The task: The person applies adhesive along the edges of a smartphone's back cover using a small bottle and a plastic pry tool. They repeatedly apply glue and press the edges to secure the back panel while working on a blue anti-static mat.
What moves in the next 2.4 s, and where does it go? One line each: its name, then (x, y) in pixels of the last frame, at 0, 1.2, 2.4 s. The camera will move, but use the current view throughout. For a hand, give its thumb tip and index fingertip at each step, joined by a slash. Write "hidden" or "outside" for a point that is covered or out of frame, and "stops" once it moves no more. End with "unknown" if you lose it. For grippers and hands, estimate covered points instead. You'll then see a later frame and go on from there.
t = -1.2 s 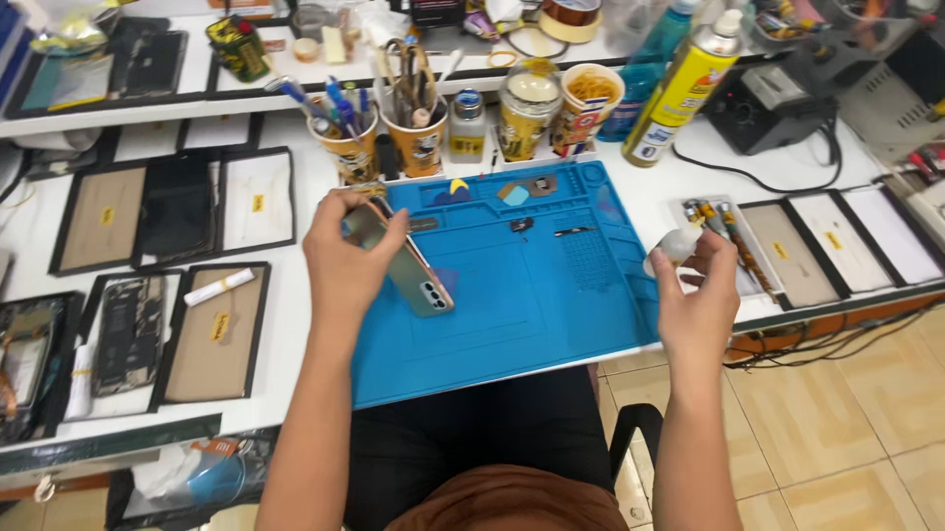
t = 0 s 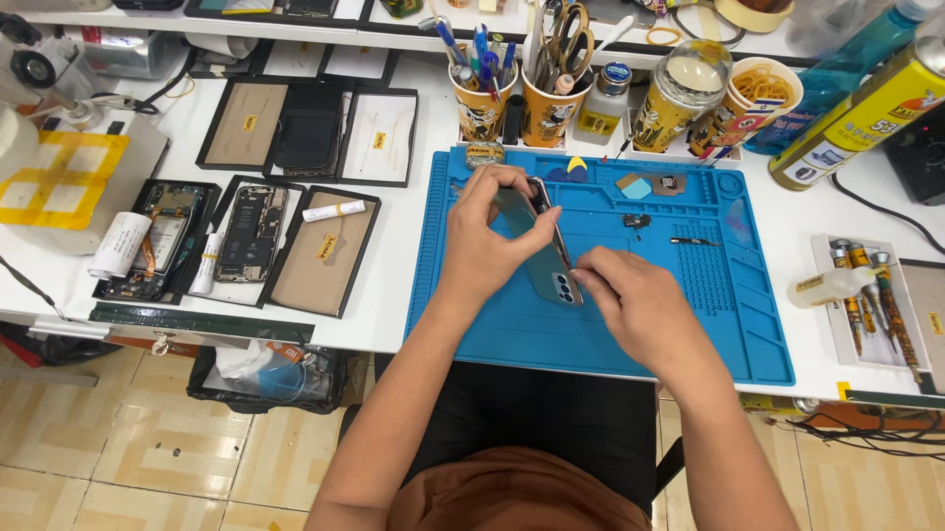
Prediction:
small plastic pry pick: (573, 271) (602, 274) hidden
left hand: (555, 208)/(528, 200) (538, 212)/(510, 203) (533, 220)/(509, 201)
right hand: (581, 270)/(576, 277) (602, 278)/(598, 279) (569, 276)/(563, 284)

